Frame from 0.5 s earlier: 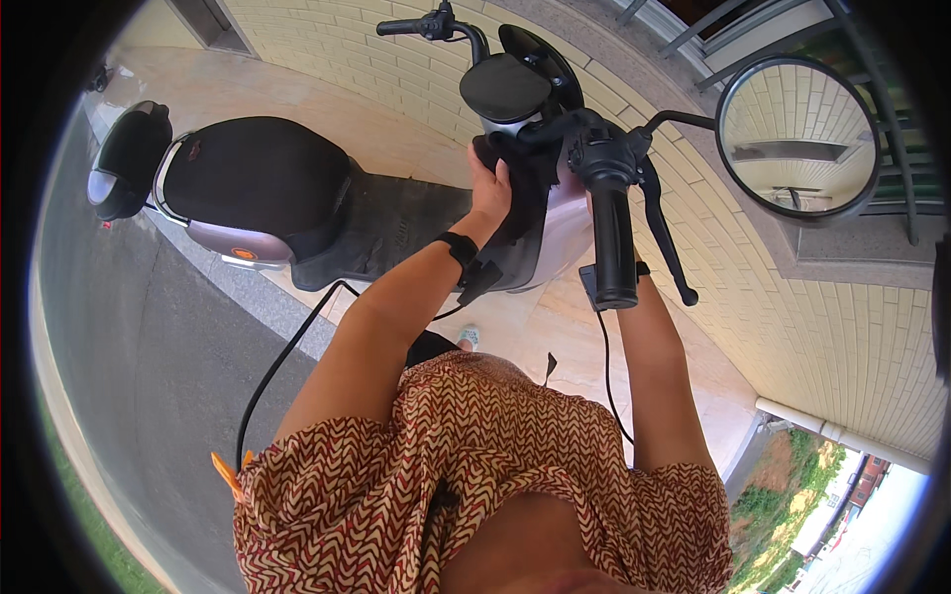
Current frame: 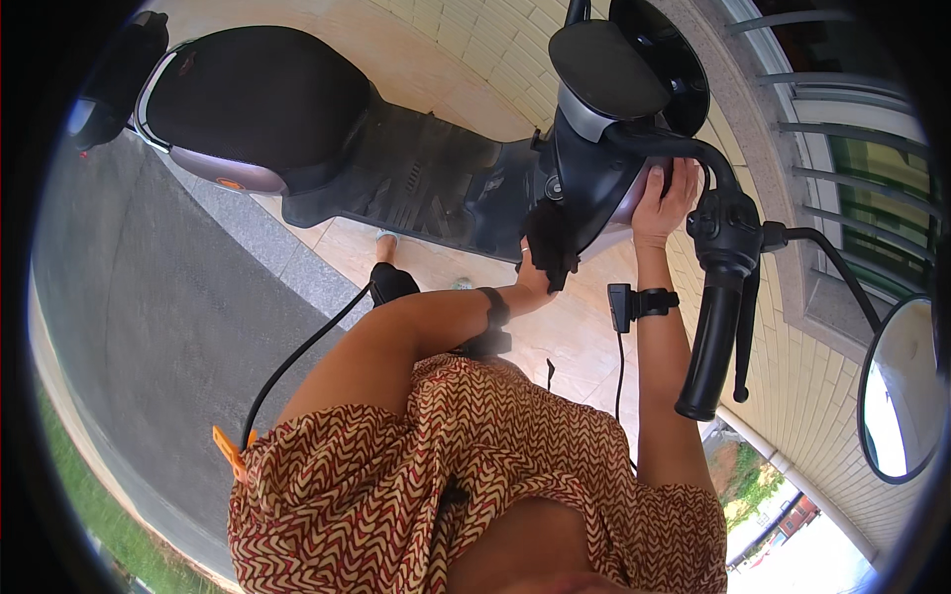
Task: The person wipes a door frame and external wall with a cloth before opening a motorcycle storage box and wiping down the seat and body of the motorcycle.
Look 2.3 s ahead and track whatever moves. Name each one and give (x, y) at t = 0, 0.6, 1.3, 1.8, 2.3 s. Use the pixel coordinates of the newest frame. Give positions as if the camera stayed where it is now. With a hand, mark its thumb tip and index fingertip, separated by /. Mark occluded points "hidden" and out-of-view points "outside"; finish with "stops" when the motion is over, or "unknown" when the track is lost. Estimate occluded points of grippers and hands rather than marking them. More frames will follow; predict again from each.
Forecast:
black cleaning cloth: (550, 242) (561, 171) (528, 209) (501, 117) (511, 167)
left hand: (564, 263)/(569, 240) (595, 193)/(599, 193) (553, 225)/(549, 235) (526, 131)/(532, 136) (538, 191)/(541, 189)
right hand: (659, 170)/(677, 153) (687, 171)/(698, 152) (700, 169)/(710, 151) (714, 152)/(722, 128) (721, 145)/(728, 118)

